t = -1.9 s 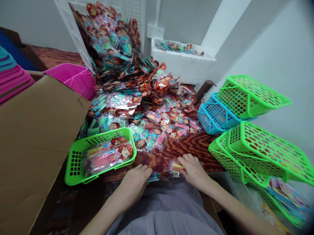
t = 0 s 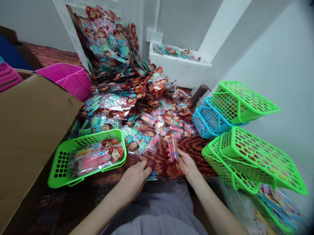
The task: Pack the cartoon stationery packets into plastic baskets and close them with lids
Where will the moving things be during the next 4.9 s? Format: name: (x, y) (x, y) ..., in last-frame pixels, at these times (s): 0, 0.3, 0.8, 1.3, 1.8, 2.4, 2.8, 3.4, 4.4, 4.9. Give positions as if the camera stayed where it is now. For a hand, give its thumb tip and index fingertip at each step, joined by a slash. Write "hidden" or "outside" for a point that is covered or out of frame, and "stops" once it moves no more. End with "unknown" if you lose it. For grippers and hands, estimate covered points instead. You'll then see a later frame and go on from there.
yellow cartoon stationery packet: (174, 153) (171, 150) (166, 151) (157, 165) hidden hidden hidden hidden hidden hidden
pink cartoon stationery packet: (173, 153) (169, 151) (160, 152) (151, 167) hidden hidden hidden hidden hidden hidden
pink and yellow cartoon stationery packet: (172, 136) (172, 136) (172, 136) (172, 136) (168, 132) (155, 163) (155, 167) hidden hidden hidden
small bunch of multicolour stationery packets: hidden hidden hidden hidden hidden hidden hidden (156, 130) (155, 128) (147, 145)
left hand: (143, 177)/(147, 176) (145, 173)/(151, 172) (147, 174)/(150, 174) (146, 172)/(154, 161) (146, 171)/(151, 167) (148, 173)/(151, 167) (148, 173)/(152, 166) (146, 173)/(151, 166) (146, 173)/(150, 169) (146, 173)/(150, 169)
right hand: (174, 149)/(171, 146) (172, 144)/(169, 142) (167, 145)/(165, 142) (155, 159)/(154, 162) (162, 130)/(163, 125) (157, 156)/(155, 158) (157, 163)/(154, 164) (152, 137)/(152, 139) (154, 132)/(155, 131) (150, 144)/(146, 141)

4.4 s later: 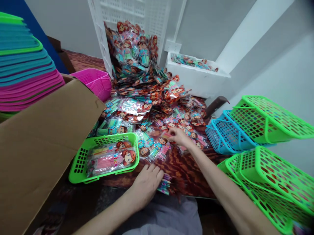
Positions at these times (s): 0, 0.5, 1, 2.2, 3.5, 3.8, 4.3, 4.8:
small bunch of multicolour stationery packets: (168, 136) (160, 152) (168, 154) (187, 159) (175, 156) (167, 180) hidden hidden
yellow cartoon stationery packet: hidden hidden hidden hidden hidden (185, 132) (188, 131) (179, 146)
left hand: (157, 182)/(162, 178) (157, 182)/(161, 178) (159, 181)/(161, 178) (156, 182)/(161, 178) (158, 182)/(162, 177) (160, 184)/(164, 176) (154, 182)/(169, 171) (158, 184)/(165, 173)
right hand: (168, 139)/(169, 138) (163, 152)/(159, 148) (171, 154)/(167, 155) (188, 152)/(183, 148) (174, 146)/(174, 150) (163, 169)/(158, 171) (191, 131)/(188, 130) (184, 146)/(182, 146)

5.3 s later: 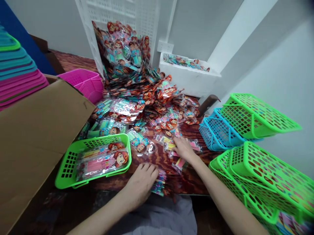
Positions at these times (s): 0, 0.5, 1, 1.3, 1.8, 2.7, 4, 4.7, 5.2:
yellow cartoon stationery packet: (171, 146) (167, 147) (162, 143) (163, 143) (162, 147) (162, 141) (174, 151) (165, 152) (163, 171)
right hand: (174, 147)/(173, 144) (169, 146)/(169, 140) (162, 146)/(163, 136) (164, 148)/(165, 141) (164, 151)/(164, 144) (164, 143)/(164, 137) (176, 157)/(171, 147) (166, 160)/(161, 151) (165, 170)/(160, 168)

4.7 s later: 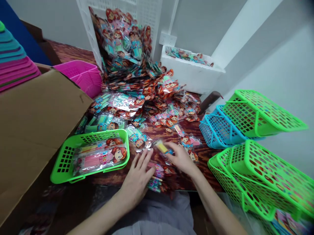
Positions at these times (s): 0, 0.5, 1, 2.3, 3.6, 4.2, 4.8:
yellow cartoon stationery packet: (164, 149) (161, 168) hidden hidden hidden hidden hidden
pink and orange cartoon stationery packet: (180, 131) (180, 131) (180, 131) (180, 131) (180, 131) (178, 133) (180, 144)
left hand: (147, 181)/(154, 170) (146, 180)/(156, 173) (143, 182)/(158, 171) (147, 182)/(159, 168) (147, 184)/(162, 162) (148, 183)/(161, 163) (148, 183)/(160, 164)
right hand: (165, 157)/(160, 148) (164, 167)/(159, 165) (180, 164)/(180, 155) (176, 161)/(177, 156) (186, 148)/(184, 140) (171, 132)/(177, 128) (181, 151)/(184, 153)

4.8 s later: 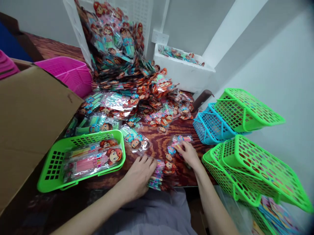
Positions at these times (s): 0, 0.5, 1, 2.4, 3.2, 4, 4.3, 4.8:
green plastic basket: (83, 160) (83, 160) (83, 160) (83, 160) (132, 163) (138, 163) (133, 171) (139, 168)
stack of cartoon stationery packets: (158, 175) (158, 175) (158, 175) (148, 175) (180, 167) (169, 168) (150, 175) (128, 181)
pink and orange cartoon stationery packet: (176, 142) (159, 137) (166, 140) hidden hidden hidden hidden hidden
left hand: (145, 183)/(157, 163) (147, 183)/(157, 163) (147, 184)/(157, 164) (122, 169)/(133, 149) (113, 169)/(117, 154) (148, 177)/(151, 168) (123, 160)/(130, 154) (139, 154)/(123, 137)
right hand: (177, 148)/(180, 151) (157, 140)/(157, 138) (162, 142)/(166, 122) (158, 178)/(150, 159) (178, 160)/(174, 152) (171, 150)/(157, 151) (151, 155)/(147, 146) (141, 154)/(148, 136)

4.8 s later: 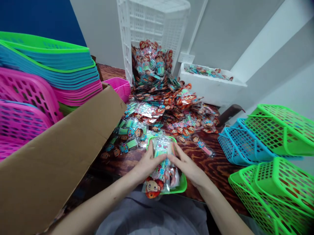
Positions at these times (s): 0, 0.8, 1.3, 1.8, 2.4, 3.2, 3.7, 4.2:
green plastic basket: (167, 167) (167, 167) (167, 167) (167, 167) (167, 167) (195, 167) (202, 164) (202, 164)
stack of cartoon stationery packets: (161, 166) (168, 164) (168, 160) (164, 157) (172, 155) (191, 156) stops
green cartoon stationery packet: (129, 146) (129, 146) (129, 146) (129, 146) (129, 146) (129, 146) (142, 154) (124, 151)
left hand: (165, 153)/(151, 138) (157, 150)/(161, 138) (163, 161)/(160, 148) (163, 156)/(161, 141) (157, 167)/(162, 156) (164, 163)/(168, 154) (136, 152)/(136, 153) (132, 155)/(133, 147)
right hand: (167, 153)/(171, 141) (176, 148)/(172, 142) (176, 147)/(172, 143) (169, 156)/(168, 149) (171, 160)/(169, 151) (201, 163)/(194, 154) (147, 155)/(147, 149) (128, 140)/(127, 131)

